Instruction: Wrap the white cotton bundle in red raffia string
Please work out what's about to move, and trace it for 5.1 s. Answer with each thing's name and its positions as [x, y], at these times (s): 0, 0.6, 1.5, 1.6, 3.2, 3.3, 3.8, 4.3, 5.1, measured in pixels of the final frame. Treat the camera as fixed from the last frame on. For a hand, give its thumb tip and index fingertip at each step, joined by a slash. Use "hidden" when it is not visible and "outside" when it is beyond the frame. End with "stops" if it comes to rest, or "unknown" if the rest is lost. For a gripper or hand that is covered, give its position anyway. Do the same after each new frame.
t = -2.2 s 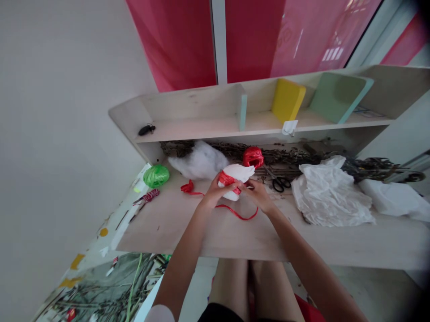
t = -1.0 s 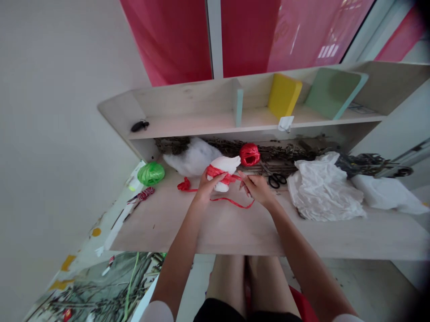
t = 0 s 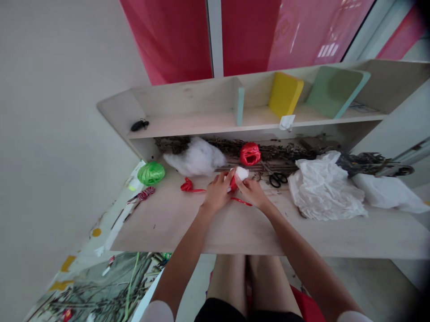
white cotton bundle: [236, 177] [237, 170] [215, 166] [215, 165] [236, 175] [235, 172] [228, 174] [216, 170] [212, 169]
loose red raffia string: [236, 199] [233, 199] [232, 199] [232, 199] [238, 202] [232, 204] [232, 209] [236, 189] [234, 187]
left hand: [232, 190]/[234, 169] [235, 184]/[219, 160] [215, 167]/[208, 161] [215, 168]/[209, 161] [242, 190]/[228, 159] [230, 176]/[218, 157] [229, 173]/[228, 169] [215, 165]/[212, 161] [209, 163]/[209, 158]
right hand: [233, 179]/[242, 193] [240, 171]/[244, 185] [236, 177]/[238, 185] [237, 176]/[239, 186] [238, 173]/[244, 188] [240, 171]/[245, 186] [237, 177]/[238, 189] [236, 179]/[239, 183] [233, 180]/[234, 181]

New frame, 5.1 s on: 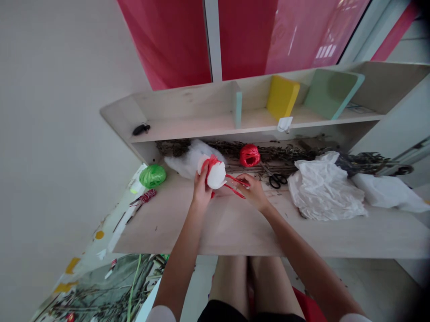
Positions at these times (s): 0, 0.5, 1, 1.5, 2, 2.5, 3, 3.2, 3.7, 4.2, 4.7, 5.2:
white cotton bundle: [212, 171] [211, 171] [214, 172] [218, 173] [219, 172] [214, 171] [222, 173] [234, 175] [232, 177] [231, 179] [215, 171] [214, 171]
loose red raffia string: [234, 189] [234, 189] [235, 194] [236, 195] [235, 201] [234, 198] [234, 204] [242, 207] [243, 206] [243, 207] [235, 193] [235, 193]
left hand: [209, 165]/[209, 160] [204, 163]/[205, 158] [210, 165]/[211, 160] [212, 166]/[213, 161] [218, 168]/[212, 166] [208, 165]/[206, 164] [230, 177]/[218, 166] [244, 189]/[237, 171] [229, 175]/[221, 164] [231, 178]/[228, 171] [214, 170]/[211, 165] [206, 168]/[212, 165]
right hand: [233, 182]/[234, 183] [239, 174]/[238, 188] [235, 179]/[235, 186] [240, 175]/[242, 187] [239, 175]/[246, 192] [235, 179]/[244, 195] [238, 175]/[242, 197] [242, 172]/[247, 193] [236, 178]/[240, 185] [233, 183]/[234, 183] [242, 175]/[243, 185] [242, 173]/[242, 174]

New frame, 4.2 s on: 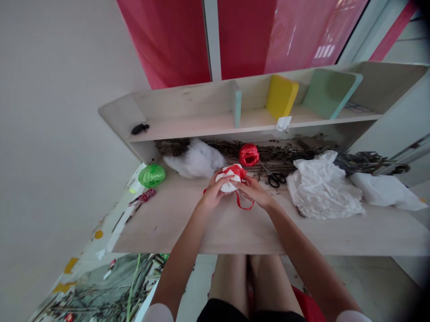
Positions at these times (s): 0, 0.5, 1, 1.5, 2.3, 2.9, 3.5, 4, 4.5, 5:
white cotton bundle: [230, 178] [214, 170] [213, 170] [217, 173] [217, 172] [215, 171] [220, 174] [218, 170] [232, 176] [236, 175]
loose red raffia string: [242, 206] [234, 193] [234, 192] [236, 193] [234, 205] [234, 204] [234, 206] [233, 210] [239, 205] [236, 205]
left hand: [230, 177]/[227, 170] [214, 169]/[210, 165] [205, 167]/[211, 165] [210, 169]/[214, 167] [208, 169]/[213, 167] [207, 168]/[211, 167] [220, 171]/[217, 166] [225, 173]/[211, 161] [239, 189]/[234, 170] [217, 168]/[223, 164]
right hand: [233, 182]/[233, 182] [241, 174]/[242, 184] [241, 172]/[241, 174] [240, 176]/[240, 179] [242, 174]/[242, 185] [241, 173]/[242, 179] [237, 176]/[240, 187] [233, 178]/[237, 192] [240, 174]/[245, 193] [242, 172]/[244, 187]

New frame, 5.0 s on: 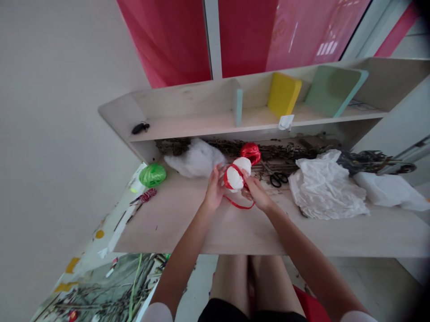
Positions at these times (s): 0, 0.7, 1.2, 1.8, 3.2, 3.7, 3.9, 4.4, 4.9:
white cotton bundle: [236, 174] [218, 172] [206, 169] [208, 170] [213, 170] [222, 173] [224, 174] [229, 177] [230, 178]
loose red raffia string: [237, 205] [229, 197] [229, 194] [234, 193] [233, 195] stops
left hand: [217, 168]/[223, 163] [213, 169]/[215, 165] [197, 166]/[206, 161] [200, 164]/[208, 159] [207, 166]/[212, 161] [225, 171]/[214, 164] [228, 175]/[217, 163] [234, 183]/[228, 166] [234, 178]/[221, 161]
right hand: [243, 172]/[244, 187] [233, 182]/[233, 179] [240, 175]/[242, 175] [253, 164]/[253, 183] [243, 172]/[248, 185] [238, 176]/[246, 190] [239, 174]/[247, 190] [244, 169]/[249, 188] [241, 171]/[248, 186]

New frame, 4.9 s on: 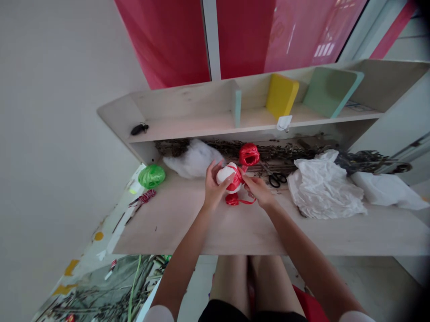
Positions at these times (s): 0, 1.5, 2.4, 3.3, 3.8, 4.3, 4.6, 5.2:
white cotton bundle: [229, 178] [204, 168] [207, 168] [217, 173] [232, 178] [232, 176] [228, 176] [217, 172]
left hand: [233, 178]/[220, 162] [195, 165]/[202, 161] [199, 165]/[205, 161] [219, 170]/[213, 166] [239, 188]/[234, 168] [225, 172]/[228, 169] [225, 171]/[224, 170] [210, 164]/[213, 160]
right hand: [240, 171]/[247, 187] [232, 186]/[244, 196] [232, 184]/[234, 189] [237, 177]/[241, 189] [239, 175]/[240, 191] [235, 180]/[235, 187] [235, 179]/[236, 184] [238, 176]/[240, 184]

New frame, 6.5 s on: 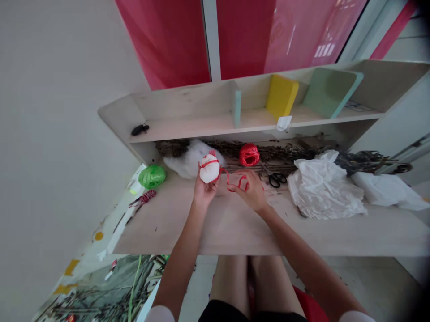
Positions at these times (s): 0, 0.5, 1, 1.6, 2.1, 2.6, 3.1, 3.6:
white cotton bundle: [209, 168] [211, 169] [212, 170] [218, 172] [218, 171] [219, 172] [221, 173] [228, 176]
loose red raffia string: [238, 182] [240, 178] [242, 184] [244, 187] [244, 186] [243, 186] [241, 183] [245, 189]
left hand: [202, 164]/[209, 161] [203, 166]/[211, 160] [205, 166]/[214, 161] [209, 166]/[211, 158] [210, 166]/[212, 158] [211, 165]/[213, 157] [213, 167]/[215, 160] [219, 169]/[222, 161]
right hand: [232, 183]/[236, 176] [239, 178]/[237, 177] [242, 174]/[242, 181] [248, 171]/[248, 187] [239, 175]/[241, 179] [243, 173]/[245, 186] [234, 181]/[238, 182] [242, 174]/[241, 180]

